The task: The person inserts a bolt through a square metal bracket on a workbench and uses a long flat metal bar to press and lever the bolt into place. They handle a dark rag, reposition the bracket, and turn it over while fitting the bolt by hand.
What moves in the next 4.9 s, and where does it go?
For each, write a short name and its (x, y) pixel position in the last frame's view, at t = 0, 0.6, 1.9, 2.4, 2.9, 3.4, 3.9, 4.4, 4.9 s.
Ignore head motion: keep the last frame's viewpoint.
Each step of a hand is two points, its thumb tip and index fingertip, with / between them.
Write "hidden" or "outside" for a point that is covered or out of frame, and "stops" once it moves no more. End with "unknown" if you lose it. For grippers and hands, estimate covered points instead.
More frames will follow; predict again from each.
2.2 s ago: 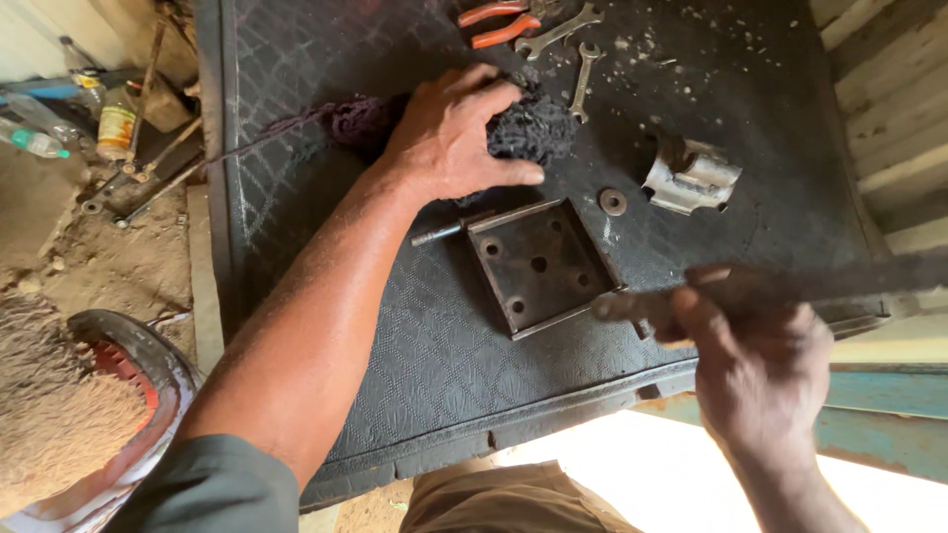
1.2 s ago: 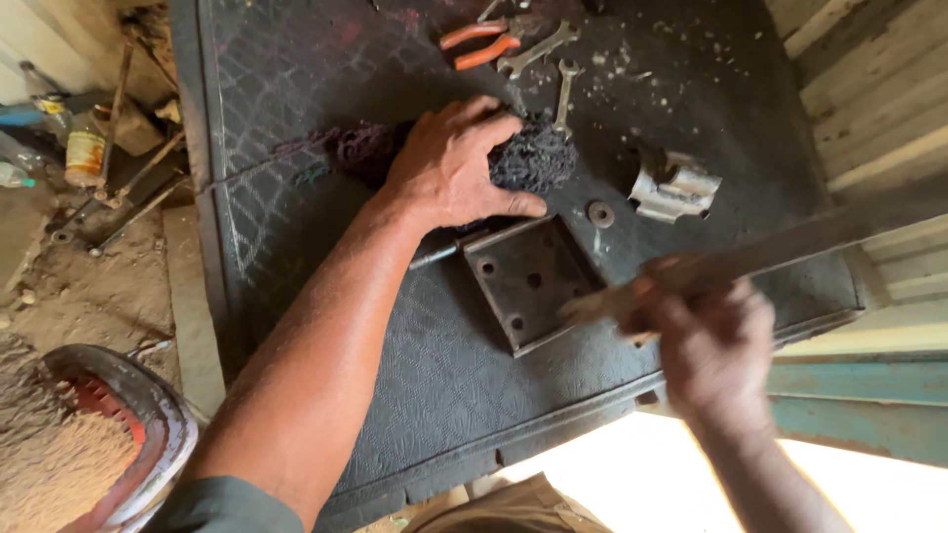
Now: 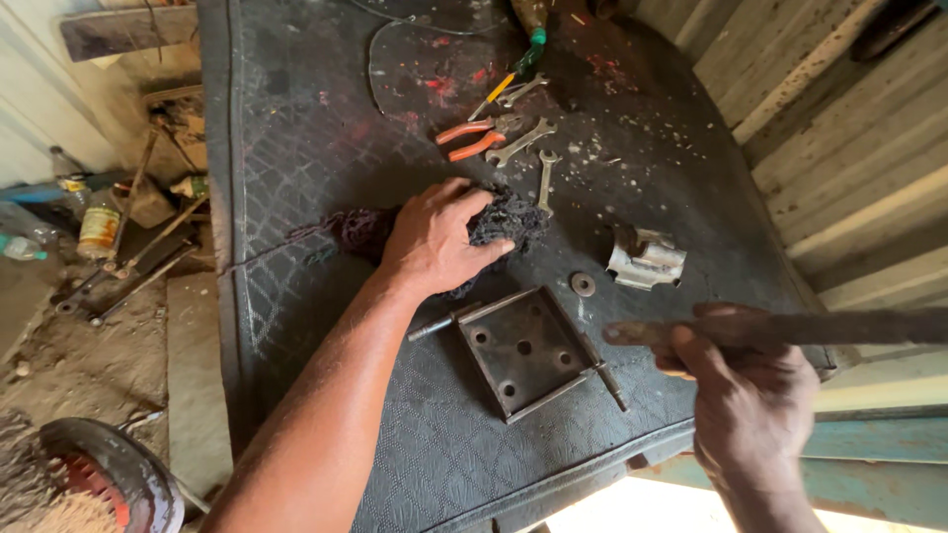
long flat metal bar: (822, 329) (701, 201) (678, 239) (574, 263) (579, 291) (578, 292) (586, 298) stops
left hand: (507, 245)/(490, 198) (505, 243)/(490, 194) (490, 230)/(469, 186) (491, 232)/(469, 185) (480, 211)/(446, 142) (419, 324)/(419, 305) (422, 318)/(418, 305) (451, 330)/(447, 297) (439, 321)/(438, 299)
right hand: (690, 338)/(707, 322) (590, 250)/(601, 236) (665, 288)/(646, 260) (606, 328)/(608, 295) (601, 317)/(594, 292) (591, 309)/(580, 298) (568, 342)/(574, 326) (588, 342)/(594, 334) (577, 354)/(584, 333)

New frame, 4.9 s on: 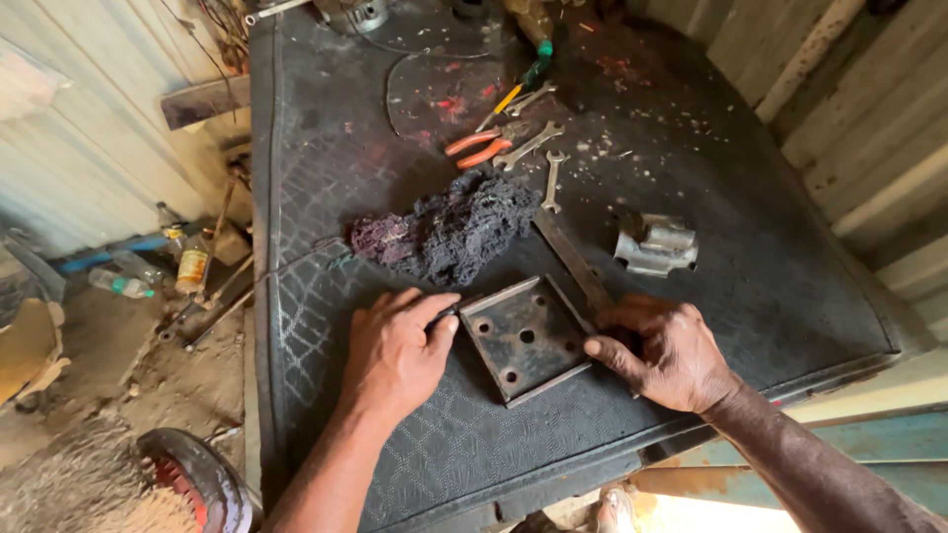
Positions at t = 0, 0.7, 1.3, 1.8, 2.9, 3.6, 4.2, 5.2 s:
square metal bracket with bolt: (526, 336) (526, 336) (526, 336) (526, 336) (554, 264) (550, 319) (550, 319) (564, 325)
square metal bracket with bolt: (499, 296) (499, 296) (499, 296) (499, 296) (501, 305) (508, 356) (519, 359) (544, 365)
left hand: (453, 318)/(453, 298) (526, 416)/(471, 270) (486, 416)/(452, 260) (481, 412)/(448, 256) (451, 275)/(445, 326) (509, 459)/(446, 296) (522, 429)/(503, 265) (545, 439)/(543, 268)
right hand: (595, 347)/(604, 327) (651, 284)/(653, 278) (673, 266)/(688, 250) (654, 264)/(695, 214) (532, 272)/(530, 255) (658, 347)/(673, 316) (603, 391)/(608, 331) (563, 436)/(613, 332)

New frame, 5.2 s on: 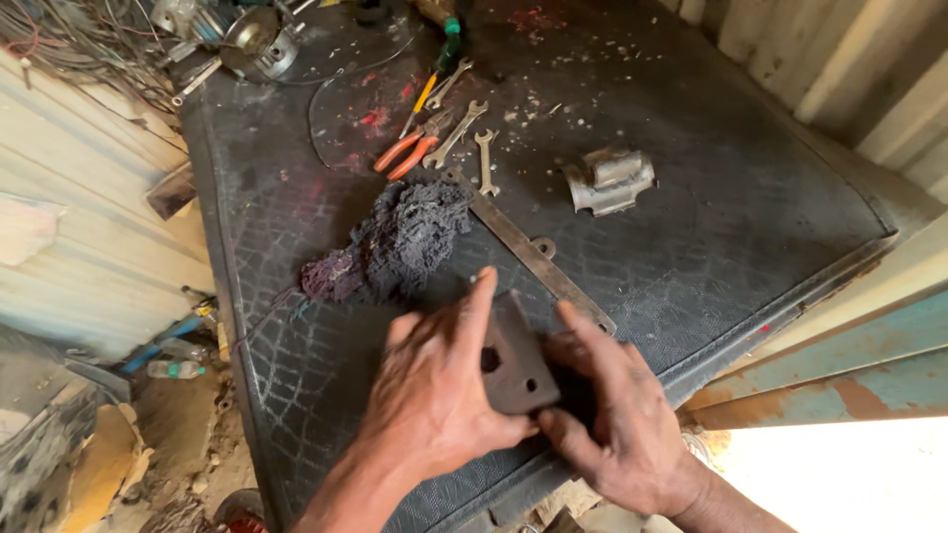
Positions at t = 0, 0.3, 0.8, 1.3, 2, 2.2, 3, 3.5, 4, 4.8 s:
square metal bracket with bolt: (518, 308) (485, 330) (485, 330) (485, 330) (485, 330) (484, 328) (484, 322) (495, 326) (498, 335) (430, 358)
square metal bracket with bolt: (499, 358) (440, 361) (455, 378) (458, 381) (433, 397) (433, 397) (441, 376) (448, 378) (455, 391) (395, 332)
left hand: (529, 429)/(479, 257) (470, 434)/(406, 257) (471, 458)/(440, 277) (473, 459)/(448, 301) (453, 515)/(361, 341) (447, 498)/(351, 353) (398, 390)/(348, 354) (379, 391)/(376, 365) (423, 397)/(411, 364) (426, 414)/(413, 390)
right hand: (548, 421)/(569, 301) (565, 394)/(593, 286) (566, 401)/(579, 295) (564, 407)/(569, 315) (371, 308)/(384, 135) (368, 332)/(364, 234) (513, 352)/(513, 332) (521, 358)/(521, 306) (525, 374)/(523, 297) (524, 349)/(500, 318)

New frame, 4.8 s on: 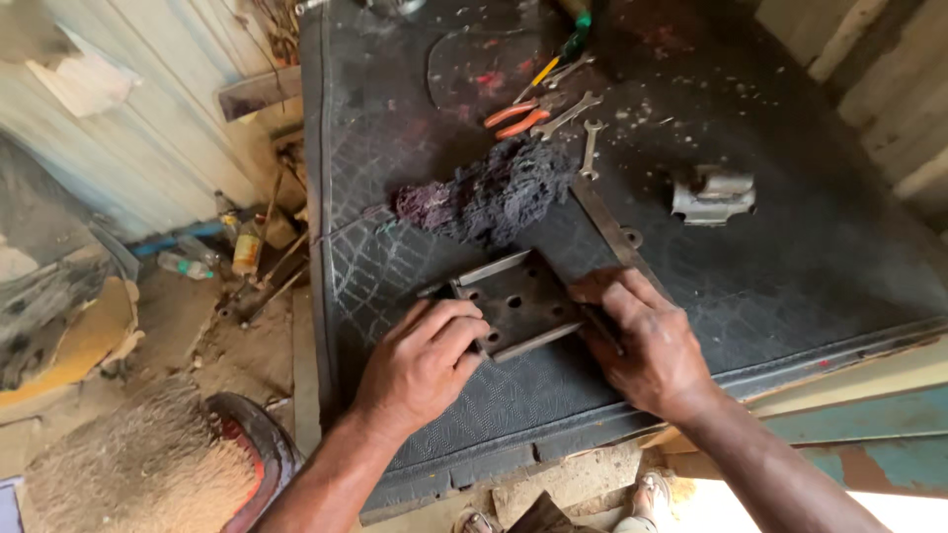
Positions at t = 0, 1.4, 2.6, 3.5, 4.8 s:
square metal bracket with bolt: (492, 269) (498, 267) (522, 259) stops
left hand: (481, 357)/(481, 330) (490, 378)/(441, 280) (477, 312)/(450, 250) (483, 314)/(473, 266) (474, 319)/(466, 278)
right hand: (588, 326)/(578, 291) (578, 357)/(585, 299) (573, 354)/(586, 313) (585, 354)/(589, 315) (576, 396)/(589, 307)

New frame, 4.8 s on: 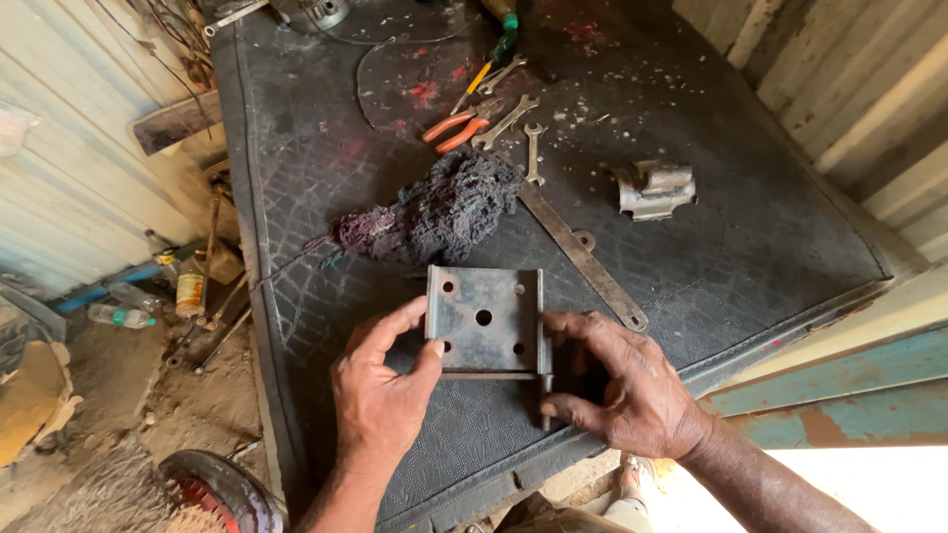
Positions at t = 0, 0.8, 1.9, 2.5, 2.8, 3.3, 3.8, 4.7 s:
square metal bracket with bolt: (483, 317) (465, 325) (478, 339) (516, 331) (507, 328) (489, 320) (490, 319) (488, 328)
left hand: (434, 345)/(421, 303) (419, 336)/(407, 312) (441, 312)/(439, 295) (427, 291)/(420, 264) (431, 399)/(420, 359) (421, 383)/(415, 361) (436, 389)/(419, 358) (433, 396)/(425, 369)
right hand: (546, 411)/(548, 318) (546, 455)/(552, 328) (566, 367)/(578, 309) (557, 291)/(550, 294) (547, 302)/(549, 284) (536, 319)/(543, 265) (535, 331)/(541, 291) (529, 387)/(522, 357)

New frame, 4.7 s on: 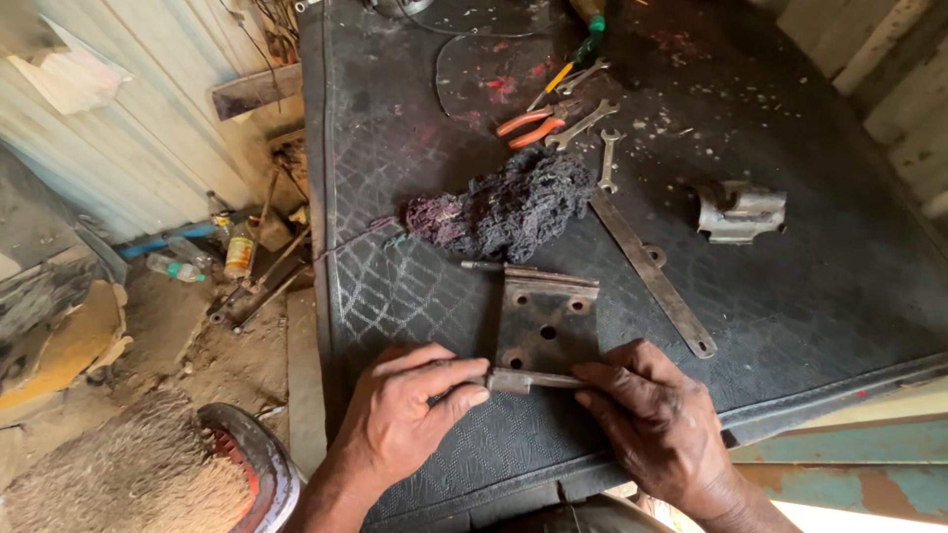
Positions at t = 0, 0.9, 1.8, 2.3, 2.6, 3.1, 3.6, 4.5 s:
square metal bracket with bolt: (548, 333) (553, 314) (546, 327) (555, 334) (556, 333) (545, 326) (554, 314) (553, 313)
left hand: (484, 392)/(478, 364) (480, 370)/(477, 347) (471, 374)/(471, 361) (464, 340)/(436, 294) (475, 353)/(444, 383) (496, 353)/(476, 333) (509, 292)/(499, 279) (508, 300)/(502, 281)
right hand: (583, 400)/(580, 367) (580, 378)/(576, 358) (576, 382)/(578, 363) (556, 415)/(566, 381) (619, 324)/(639, 287) (603, 354)/(612, 330) (611, 332)/(630, 315) (610, 332)/(643, 274)

